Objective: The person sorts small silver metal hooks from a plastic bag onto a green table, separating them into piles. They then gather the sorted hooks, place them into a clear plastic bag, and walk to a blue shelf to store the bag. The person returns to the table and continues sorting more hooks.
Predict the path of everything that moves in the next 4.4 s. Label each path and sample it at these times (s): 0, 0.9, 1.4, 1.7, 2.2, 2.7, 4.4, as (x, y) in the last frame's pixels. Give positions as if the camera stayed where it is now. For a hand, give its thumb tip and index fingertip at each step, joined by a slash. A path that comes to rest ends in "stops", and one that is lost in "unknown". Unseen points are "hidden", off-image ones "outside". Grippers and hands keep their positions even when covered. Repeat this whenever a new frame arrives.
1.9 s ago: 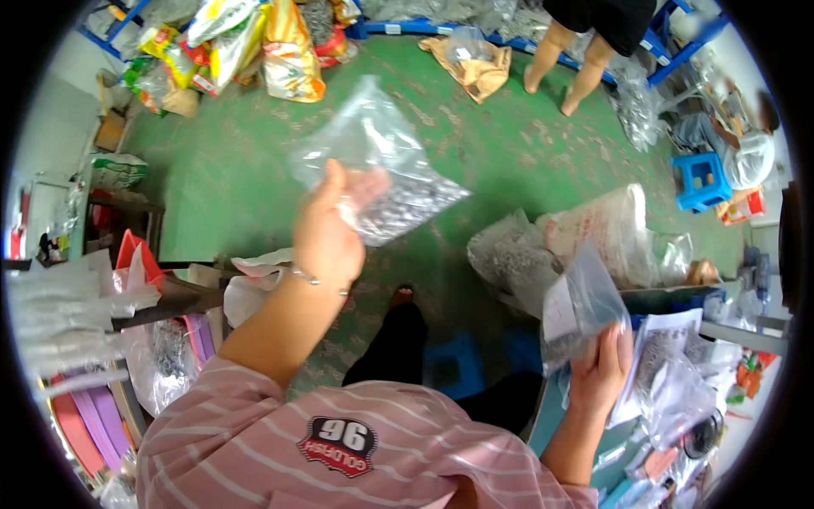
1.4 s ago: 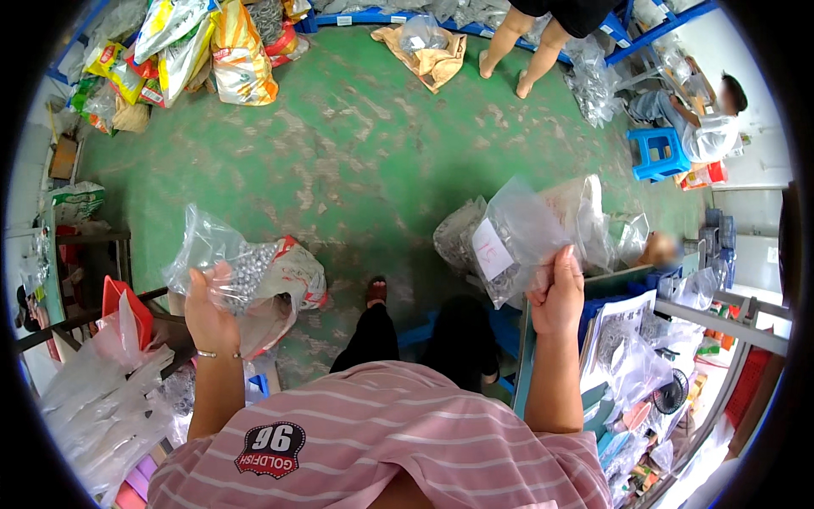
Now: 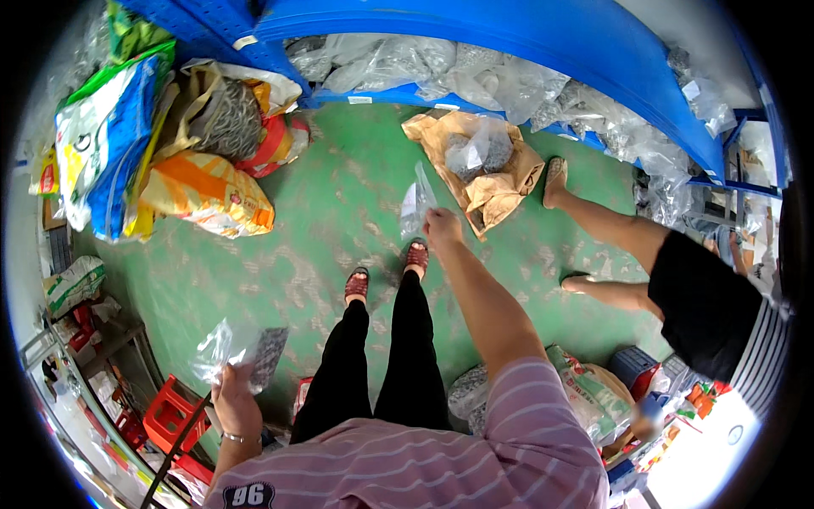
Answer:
clear bag of silver beads: (242, 356) (328, 247) (610, 231) (662, 201) (723, 206) (739, 192) (769, 162)
labelled zip bag of small metal parts: (416, 207) (459, 145) stops
left hand: (225, 366)/(235, 360) (261, 239)/(286, 237) (595, 186)/(599, 194) (663, 157)/(655, 165) (724, 183)/(721, 195) (741, 173)/(739, 182) unknown
right hand: (425, 208)/(423, 218) (513, 340)/(510, 348) (534, 417)/(536, 415) (586, 408)/(587, 407) (647, 386)/(645, 384) (707, 311)/(710, 309) unknown

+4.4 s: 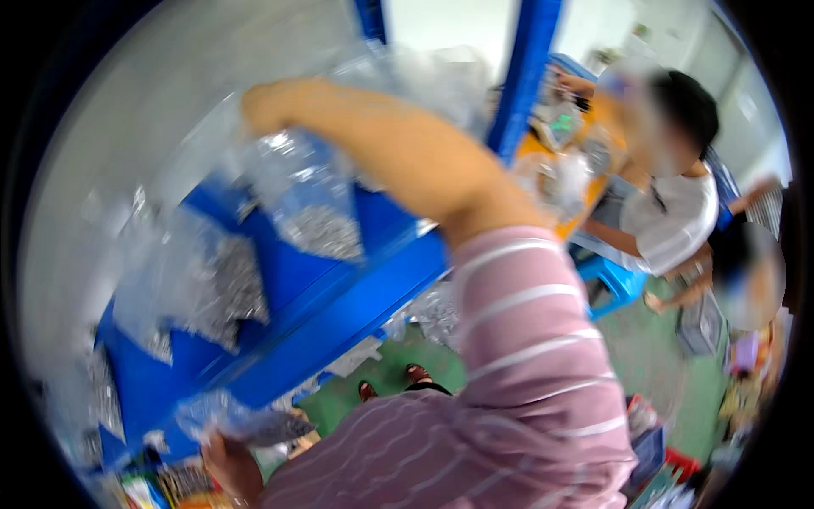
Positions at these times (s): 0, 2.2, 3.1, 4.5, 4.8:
left hand: (210, 428)/(211, 414) outside outside unknown

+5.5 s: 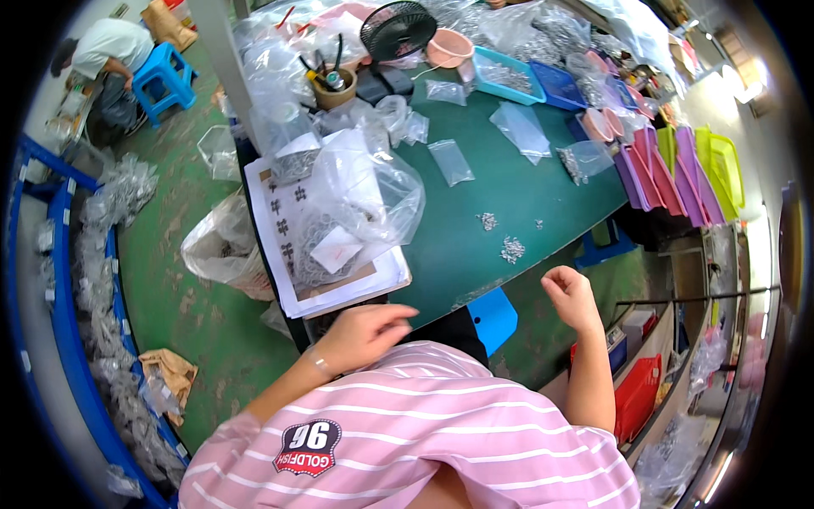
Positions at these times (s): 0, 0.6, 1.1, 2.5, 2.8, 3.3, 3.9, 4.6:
large clear bag of metal rings: (352, 210) (352, 210) (352, 210) (352, 210) (333, 195) (155, 425) (107, 475) hidden
small labelled bag of metal hooks: hidden hidden hidden (496, 350) (525, 382) (421, 400) (213, 397) (88, 295)
left hand: (404, 332)/(410, 314) (455, 318)/(466, 291) (463, 198)/(476, 178) (434, 256)/(412, 234) (313, 222)/(311, 218) (143, 442)/(149, 432) (110, 490)/(111, 484) unknown
right hand: (544, 282)/(545, 281) (529, 243)/(532, 230) (529, 241)/(532, 226) (513, 342)/(502, 339) (537, 371)/(525, 373) (432, 395)/(423, 394) (202, 386)/(216, 389) (79, 280)/(88, 287)

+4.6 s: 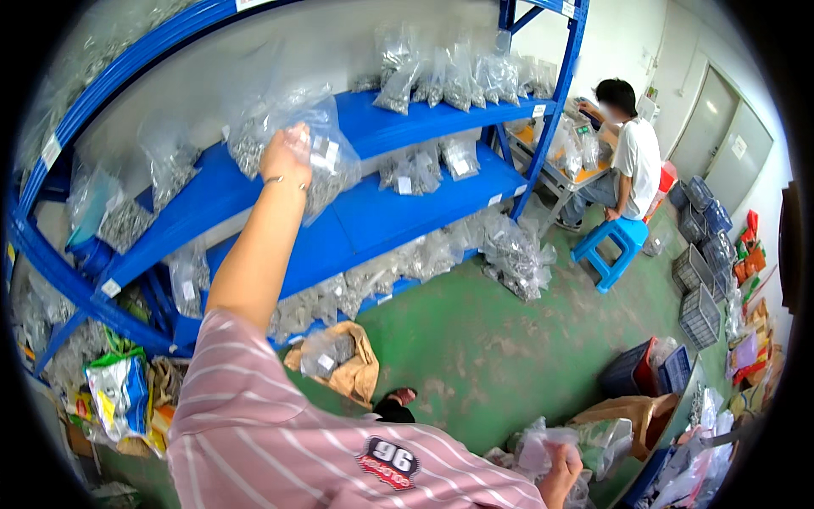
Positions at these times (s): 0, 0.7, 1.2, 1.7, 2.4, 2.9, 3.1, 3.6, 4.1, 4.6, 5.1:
small labelled bag of metal hooks: (543, 452) (530, 444) outside outside hidden hidden hidden hidden hidden hidden hidden
left hand: (280, 131)/(296, 126) (459, 199)/(455, 189) outside outside unknown
right hand: (563, 444)/(550, 446) (556, 459)/(543, 454) outside unknown

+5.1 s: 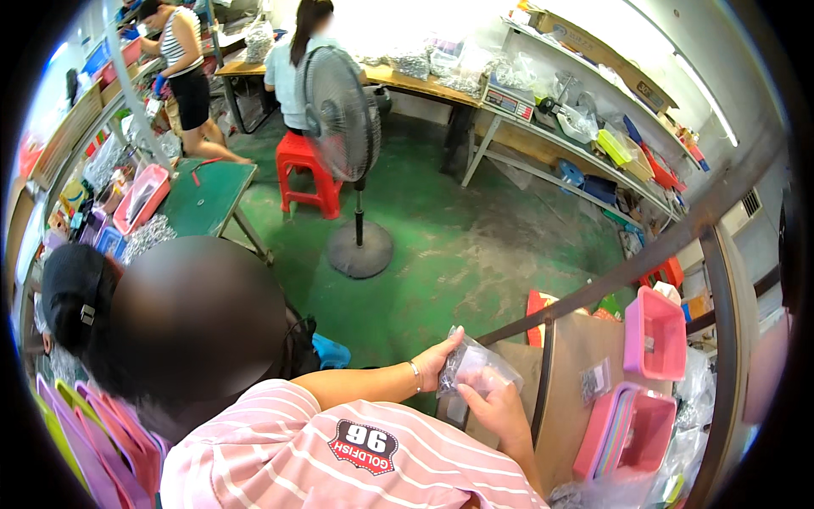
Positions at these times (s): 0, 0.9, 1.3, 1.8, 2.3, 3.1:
small labelled bag of metal hooks: (477, 373) (551, 198) (586, 155) (588, 119) (580, 105) (574, 117)
left hand: (460, 328)/(481, 353) (535, 185)/(536, 194) (558, 79)/(558, 78) (559, 47)/(564, 54) (576, 56)/(579, 62) (594, 62)/(596, 71)
right hand: (464, 391)/(468, 378) (566, 196)/(567, 199) (584, 152)/(585, 154) (601, 116)/(601, 118) (584, 99)/(585, 101) (584, 120)/(583, 117)

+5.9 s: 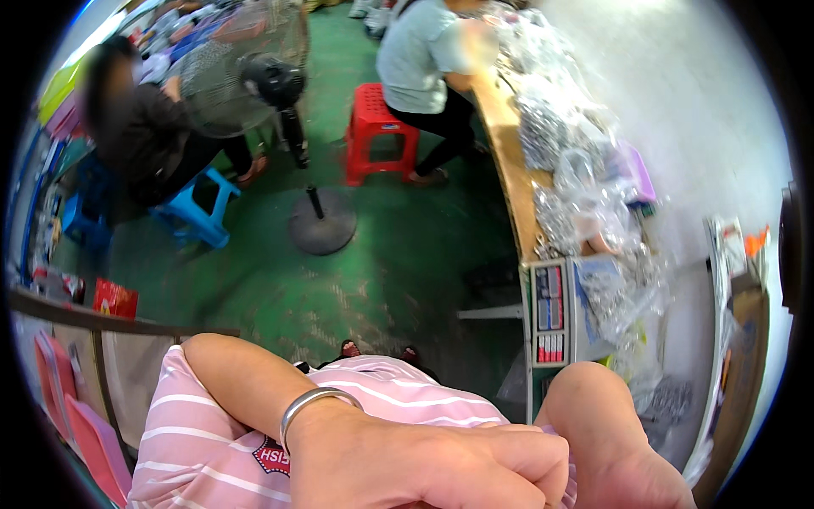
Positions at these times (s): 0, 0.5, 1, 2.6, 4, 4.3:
left hand: outside (219, 403)/(247, 324) (210, 181)/(209, 188) (144, 278)/(146, 280) (105, 217)/(107, 217) (88, 247)/(91, 247)

